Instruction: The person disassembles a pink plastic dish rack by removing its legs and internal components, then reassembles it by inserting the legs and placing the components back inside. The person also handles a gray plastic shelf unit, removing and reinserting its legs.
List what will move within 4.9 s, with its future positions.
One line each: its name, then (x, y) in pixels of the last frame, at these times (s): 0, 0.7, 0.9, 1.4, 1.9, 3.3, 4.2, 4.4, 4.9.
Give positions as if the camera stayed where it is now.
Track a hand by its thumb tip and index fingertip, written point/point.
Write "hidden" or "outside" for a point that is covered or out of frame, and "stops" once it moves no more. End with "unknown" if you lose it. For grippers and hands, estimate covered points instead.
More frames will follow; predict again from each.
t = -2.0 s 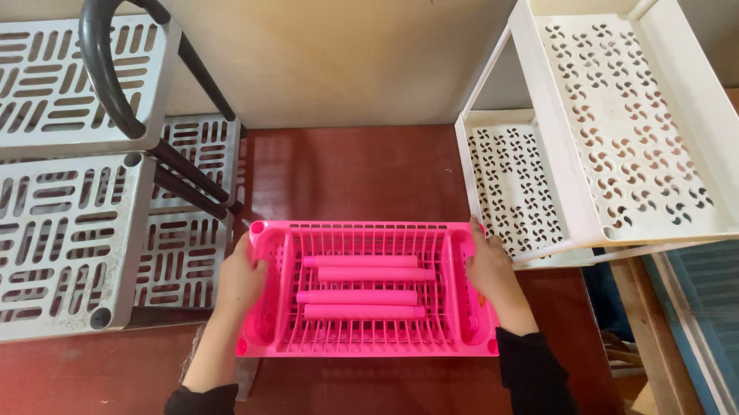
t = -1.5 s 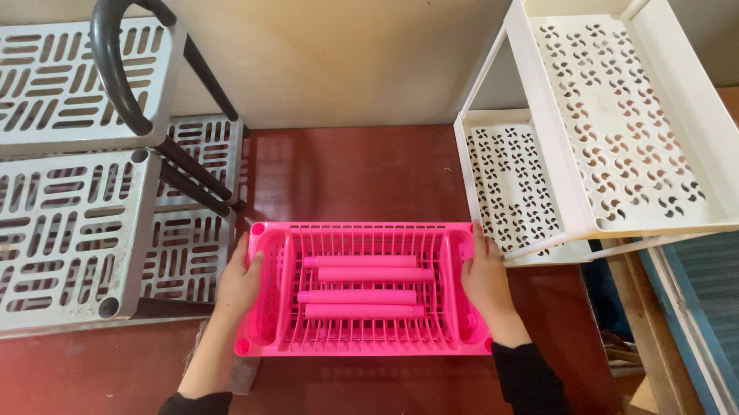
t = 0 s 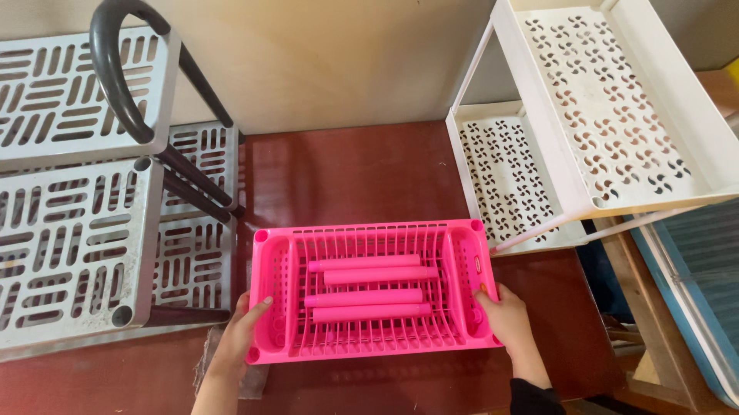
pink plastic dish rack with loose legs: (372, 289) (379, 286) (377, 287) (386, 304) (407, 336) outside outside outside outside
left hand: (267, 299)/(265, 286) (275, 298)/(274, 284) (274, 298)/(273, 288) (267, 305)/(263, 298) (249, 324)/(266, 308) outside/(485, 333) outside outside outside
right hand: (477, 292)/(481, 286) (486, 289)/(498, 290) (483, 287)/(498, 294) (503, 320)/(501, 315) (573, 379)/(568, 363) outside outside outside outside

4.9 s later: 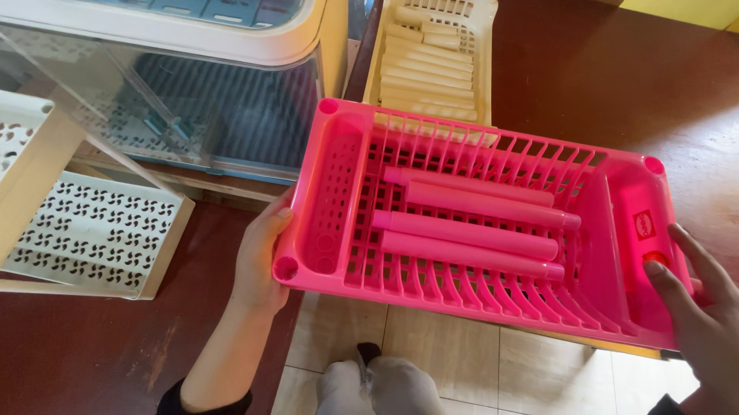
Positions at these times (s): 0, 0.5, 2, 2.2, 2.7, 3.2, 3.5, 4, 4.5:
pink plastic dish rack with loose legs: (476, 225) (479, 181) (470, 164) (462, 177) (462, 177) (462, 177) (462, 177) hidden hidden
left hand: (285, 211)/(310, 180) (295, 156)/(321, 134) (341, 218)/(322, 173) (346, 229)/(317, 175) (313, 296)/(296, 237) outside/(189, 398) outside outside outside
right hand: (655, 268)/(675, 232) (649, 229)/(670, 193) (660, 253)/(662, 227) (676, 252)/(677, 226) (405, 250)/(402, 231) (206, 384)/(176, 362) outside outside outside

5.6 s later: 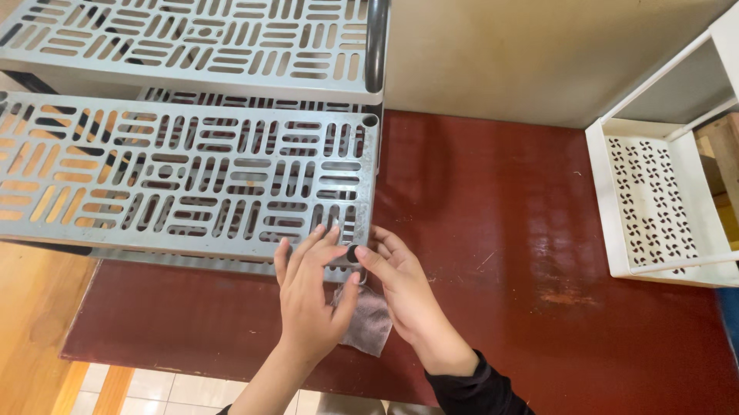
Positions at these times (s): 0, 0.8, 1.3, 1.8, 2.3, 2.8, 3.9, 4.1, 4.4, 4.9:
gray slotted shelf panel: (165, 174) (164, 176) (192, 172) (219, 174) (232, 170) (316, 184) (377, 193) (365, 192) stops
gray slotted shelf with black legs: (225, 225) (227, 228) (260, 222) (268, 218) (266, 214) (326, 222) (353, 226) (346, 230) (345, 231) (341, 225)
left hand: (352, 274)/(342, 249) (347, 281)/(334, 246) (156, 229)/(163, 205) outside outside (72, 219)/(73, 208) (97, 248)/(147, 220) (103, 243)/(149, 228) (105, 242)/(154, 229) (104, 242)/(168, 231)
right hand: (362, 248)/(358, 227) (355, 256)/(340, 245) (388, 248)/(375, 234) (406, 247)/(394, 231) (431, 252)/(424, 224) (532, 266)/(525, 242) (310, 269)/(313, 234) (240, 277)/(228, 233) (240, 269)/(220, 225) (234, 260)/(222, 222)

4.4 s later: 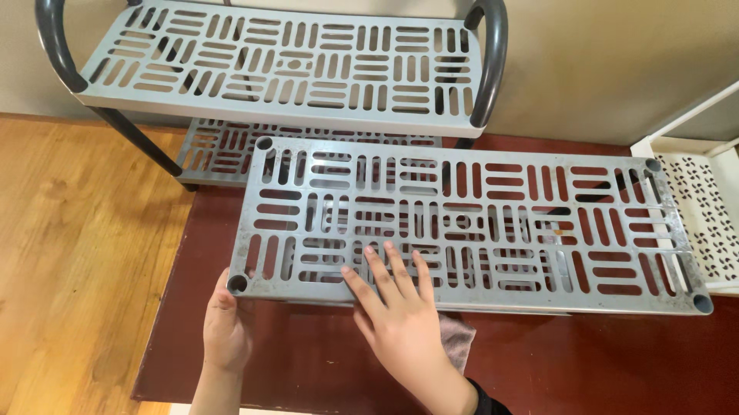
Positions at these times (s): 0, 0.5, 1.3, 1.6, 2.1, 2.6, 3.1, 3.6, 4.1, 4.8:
gray slotted shelf panel: (461, 221) (464, 217) (464, 214) (467, 218) (461, 214) (448, 212) (445, 215) (445, 210) (437, 216) (434, 224)
left hand: (217, 291)/(253, 271) (215, 291)/(259, 272) (222, 271)/(256, 261) (246, 280)/(218, 242) (375, 298)/(366, 270) (426, 297)/(419, 268) (428, 293)/(421, 270) (427, 291)/(417, 269) (415, 295)/(406, 275) (407, 308)/(399, 285)
right hand: (360, 310)/(349, 268) (361, 302)/(356, 266) (361, 297)/(359, 266) (367, 301)/(367, 268) (609, 257)/(623, 250) (704, 277)/(657, 272) (691, 305)/(634, 278) (715, 294)/(638, 270) (690, 283)/(632, 269) (630, 177)/(616, 178)

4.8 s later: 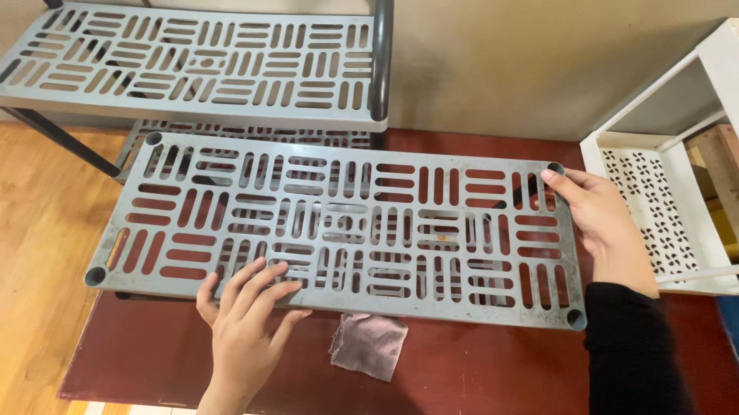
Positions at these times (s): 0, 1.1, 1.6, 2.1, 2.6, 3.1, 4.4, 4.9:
gray slotted shelf panel: (344, 224) (348, 222) (334, 221) (338, 223) (342, 221) (375, 224) (441, 231) (430, 229)
gray slotted shelf with black legs: (344, 254) (344, 254) (344, 254) (344, 254) (344, 254) (344, 254) (312, 256) (258, 253)
black plastic shelf leg: hidden hidden hidden hidden hidden hidden (495, 281) (424, 282)
black plastic shelf leg: (160, 296) (160, 296) (160, 296) (160, 296) hidden hidden (108, 290) (33, 285)
left hand: (304, 309)/(293, 285) (222, 295)/(212, 261) (113, 155)/(134, 148) (151, 169)/(155, 139) (137, 167)/(143, 130) (144, 173)/(146, 131) (291, 311)/(302, 300) (237, 283)/(241, 269)
right hand: (548, 174)/(541, 175) (552, 200)/(563, 172) (539, 250)/(577, 233) (546, 252)/(558, 242) (569, 243)/(577, 239) (645, 271)/(636, 250) (682, 288)/(672, 260) (668, 286)/(657, 252)

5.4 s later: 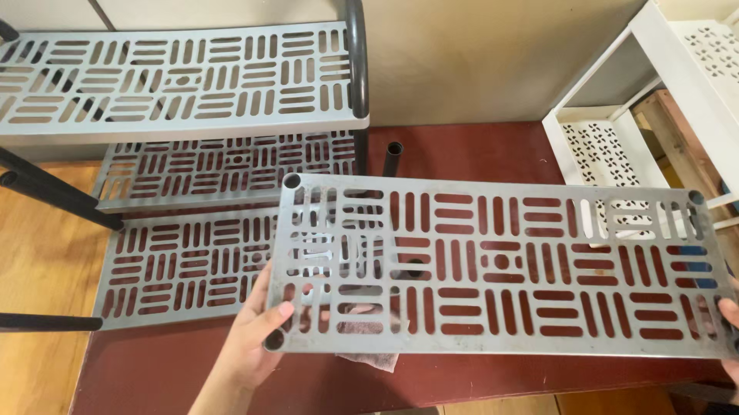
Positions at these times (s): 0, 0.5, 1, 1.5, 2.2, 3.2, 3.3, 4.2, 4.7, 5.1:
gray slotted shelf panel: (500, 262) (576, 294) (585, 309) (587, 308) (549, 306) stops
black plastic shelf leg: (412, 269) (412, 269) (412, 269) (412, 269) (412, 269) (404, 279) (405, 277) (268, 275) (259, 271) (259, 271)
left hand: (289, 306)/(287, 256) (400, 336)/(383, 274) (445, 353)/(423, 296) (469, 346)/(453, 292) (423, 344)/(403, 300) (353, 328)/(343, 292) (351, 332)/(344, 293) (189, 321)/(129, 318) (95, 321)/(82, 310) (85, 315)/(73, 311)
right hand: (710, 301)/(704, 277) (732, 338)/(728, 312) (719, 317)/(712, 324) (678, 331)/(694, 335) (658, 332)/(688, 327) (385, 301)/(390, 277) (386, 296)/(390, 279) (313, 279)/(301, 262) (296, 273)/(295, 248) (298, 276)/(299, 255)

